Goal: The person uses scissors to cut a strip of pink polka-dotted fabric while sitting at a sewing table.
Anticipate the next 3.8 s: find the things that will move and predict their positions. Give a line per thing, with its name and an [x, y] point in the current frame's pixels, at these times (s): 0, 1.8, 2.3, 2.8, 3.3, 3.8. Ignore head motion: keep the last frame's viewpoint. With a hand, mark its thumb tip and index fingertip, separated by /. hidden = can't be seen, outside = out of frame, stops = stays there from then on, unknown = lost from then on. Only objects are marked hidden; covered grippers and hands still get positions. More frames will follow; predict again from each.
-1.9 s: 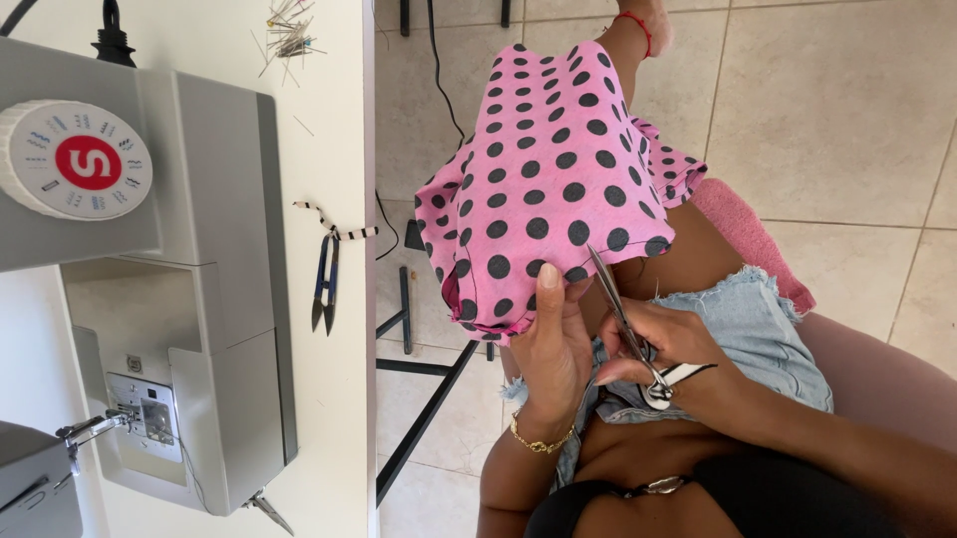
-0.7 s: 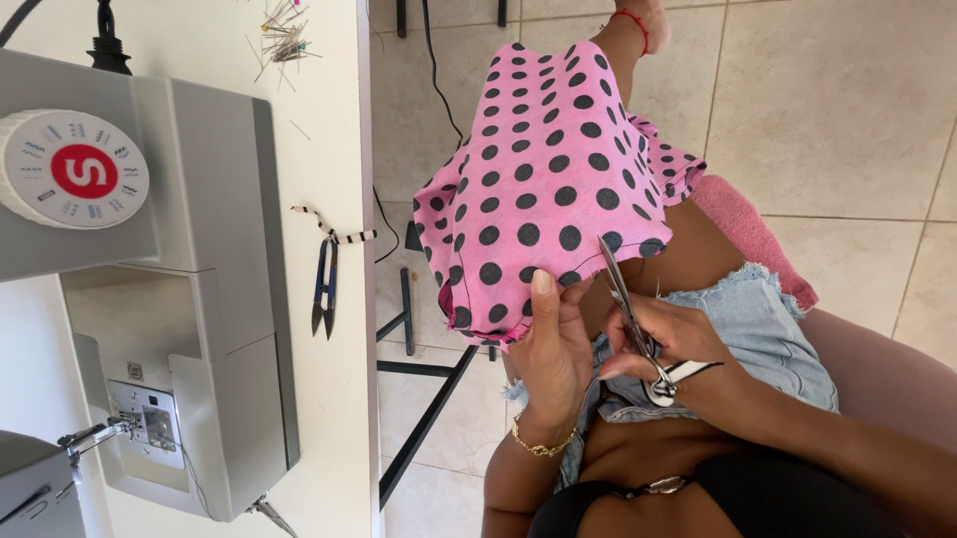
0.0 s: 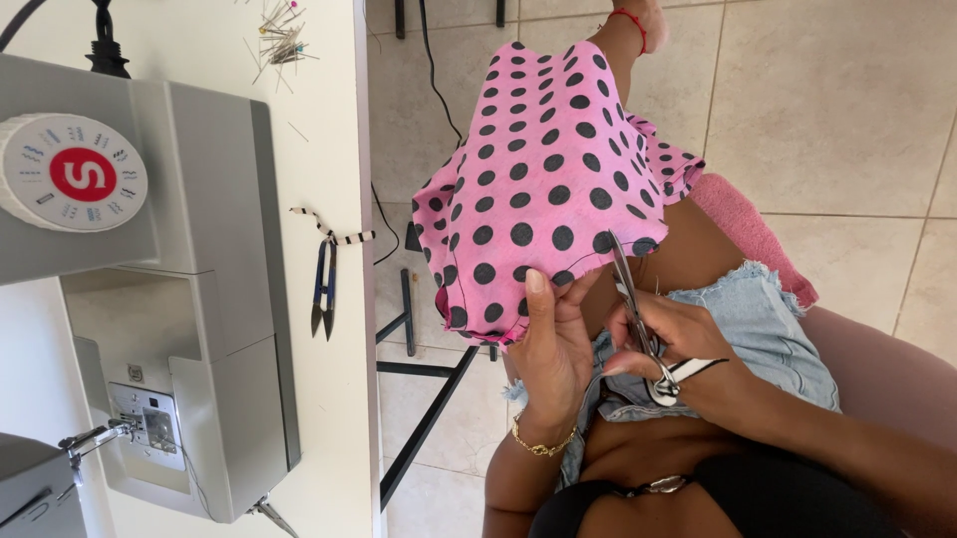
pink polka-dot fabric: [541, 187] [541, 191] [580, 216] [506, 199] [466, 222] [466, 222]
large silver scissors: [637, 321] [645, 320] [860, 295] [722, 264] [539, 224] [568, 311]
left hand: [534, 278]/[508, 248] [527, 275]/[519, 236] [526, 246]/[540, 132] [453, 248]/[468, 251] [515, 304]/[520, 323] [492, 346]/[504, 326]
right hand: [600, 363]/[614, 342] [608, 364]/[622, 338] [871, 315]/[819, 277] unknown

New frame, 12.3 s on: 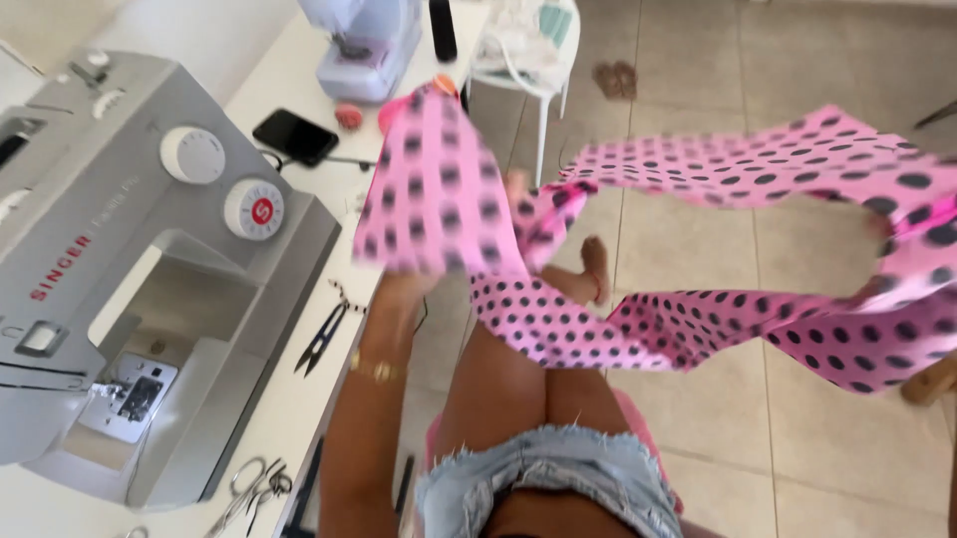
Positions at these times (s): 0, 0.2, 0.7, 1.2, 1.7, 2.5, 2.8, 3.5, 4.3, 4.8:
pink polka-dot fabric: [778, 179] [612, 235] [555, 328] [519, 284] [484, 334] [514, 312] [526, 313] [519, 313] [511, 325] [509, 328]
large silver scissors: [244, 498] [244, 498] [244, 498] [244, 498] [213, 528] [543, 413] [526, 427] stops
left hand: [474, 189]/[487, 176] [445, 344]/[461, 330] [367, 446]/[410, 426] [460, 363]/[457, 361] [449, 402]/[440, 393] [475, 387]/[471, 377] [480, 384]/[479, 378] [481, 383]/[484, 386] stops
right hand: [932, 305]/[868, 276] [716, 375]/[676, 348] [653, 403]/[653, 396] [443, 321]/[437, 308] [257, 493]/[233, 498] [550, 416]/[528, 409] [537, 436]/[511, 429] [504, 458]/[512, 438] [507, 455]/[522, 446] [509, 458]/[524, 449]

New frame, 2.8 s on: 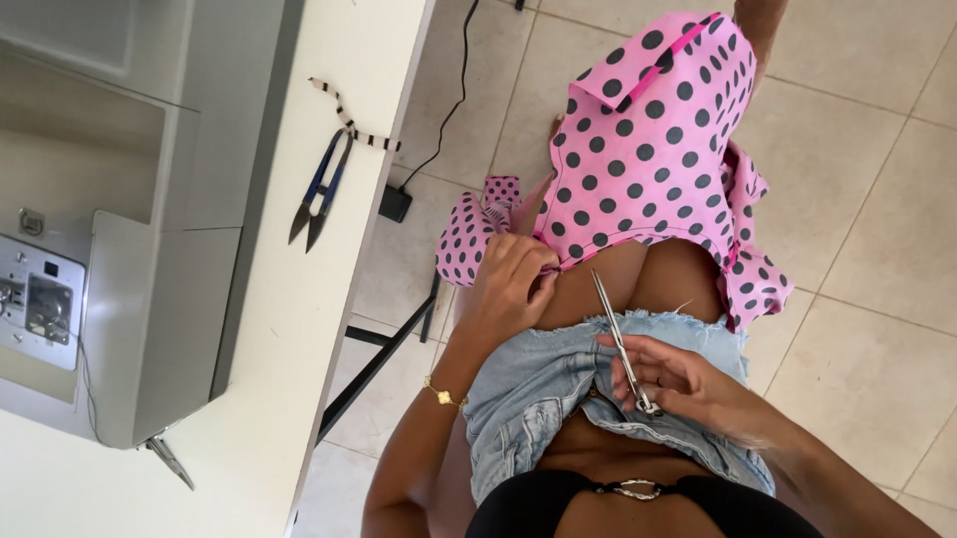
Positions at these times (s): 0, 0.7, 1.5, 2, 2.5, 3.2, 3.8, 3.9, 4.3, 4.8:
pink polka-dot fabric: [643, 164] [632, 163] [614, 184] [612, 191] [610, 195] [612, 190] [618, 199] stops
large silver scissors: [622, 351] [597, 322] [596, 314] [598, 314] [595, 314] [593, 321] [598, 319] stops
left hand: [552, 267]/[553, 263] [557, 273]/[559, 272] [553, 270]/[554, 277] [550, 271]/[554, 276] [551, 272]/[553, 273] [537, 248]/[538, 259] [549, 272]/[541, 253] [550, 274]/[543, 256] [551, 280]/[543, 263] [550, 288]/[545, 272]
right hand: [648, 390]/[594, 339] [574, 357]/[585, 328] [574, 344]/[593, 333] [575, 346]/[595, 335] [574, 347]/[595, 335] [572, 361]/[590, 341] [570, 354]/[588, 332] [571, 352]/[591, 333] [575, 354]/[597, 337] [576, 359]/[600, 343]

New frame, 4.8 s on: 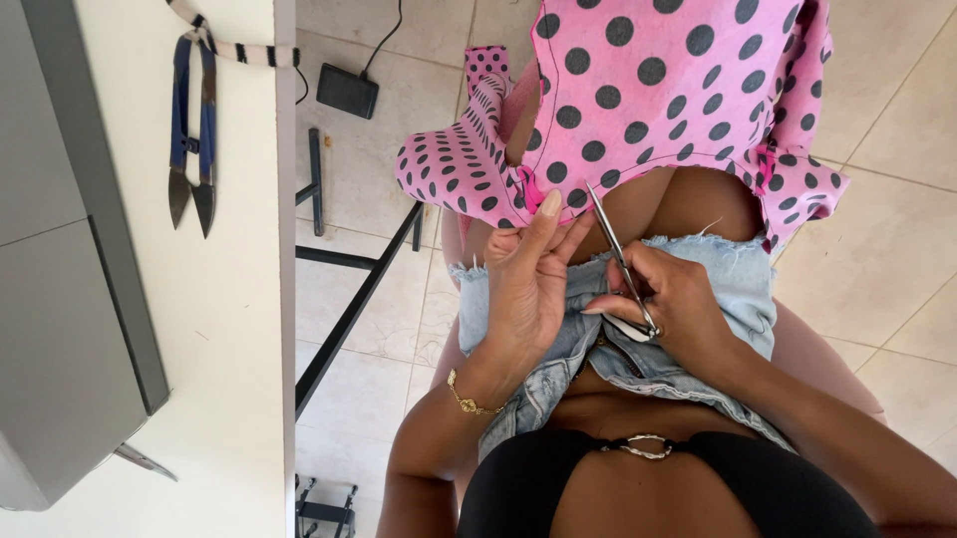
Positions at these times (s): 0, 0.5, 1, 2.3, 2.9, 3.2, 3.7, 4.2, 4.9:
pink polka-dot fabric: [643, 97] [649, 102] [644, 105] [645, 107] [657, 101] [665, 91] [666, 93] [673, 92] [691, 89]
large silver scissors: [618, 262] [624, 258] [630, 254] [637, 255] [632, 258] [633, 267] [637, 251] [640, 258] [648, 252]
left hand: [552, 217]/[545, 195] [550, 213]/[542, 182] [546, 223]/[540, 194] [541, 222]/[539, 189] [573, 196]/[568, 185] [581, 189]/[576, 169] [577, 196]/[578, 172] [574, 196]/[579, 178] [581, 197]/[592, 183]
right hand: [586, 307]/[616, 285] [591, 308]/[611, 278] [594, 301]/[620, 277] [601, 306]/[624, 282] [598, 310]/[623, 286] [596, 314]/[616, 283] [602, 302]/[622, 284] [604, 304]/[627, 286] [611, 303]/[628, 280]

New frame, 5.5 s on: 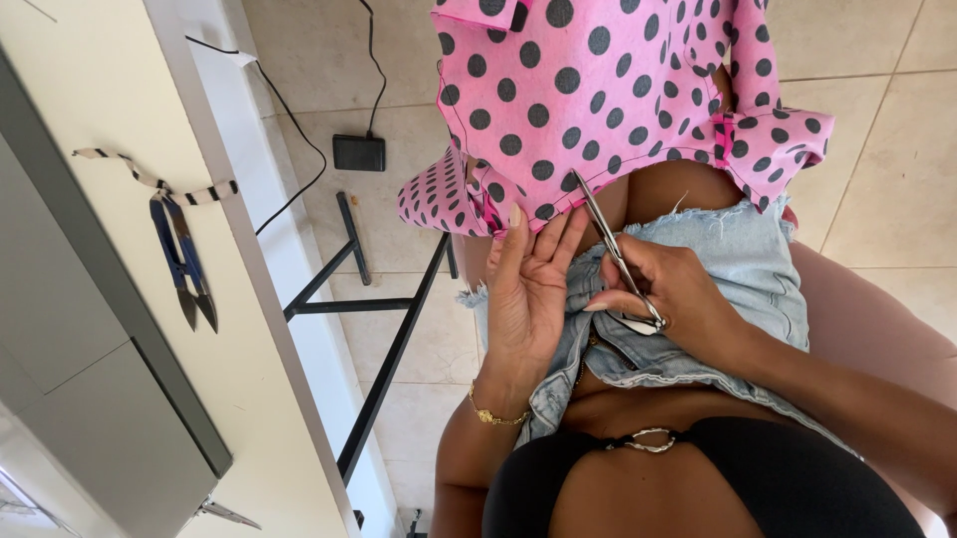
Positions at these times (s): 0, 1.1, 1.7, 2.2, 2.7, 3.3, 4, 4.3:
pink polka-dot fabric: [586, 97] [596, 95] [607, 87] outside hidden outside [542, 12] [542, 27]
large silver scissors: [615, 251] [622, 248] [731, 293] outside [881, 106] [695, 184] [597, 184] [600, 186]
left hand: [518, 219]/[522, 201] [514, 214]/[518, 189] [528, 194]/[515, 154] outside [178, 91]/outside [469, 171]/[480, 127] [481, 177]/[477, 147] [480, 178]/[479, 150]
right hand: [587, 302]/[608, 282] [594, 299]/[613, 283] [690, 313]/[713, 269] outside unknown

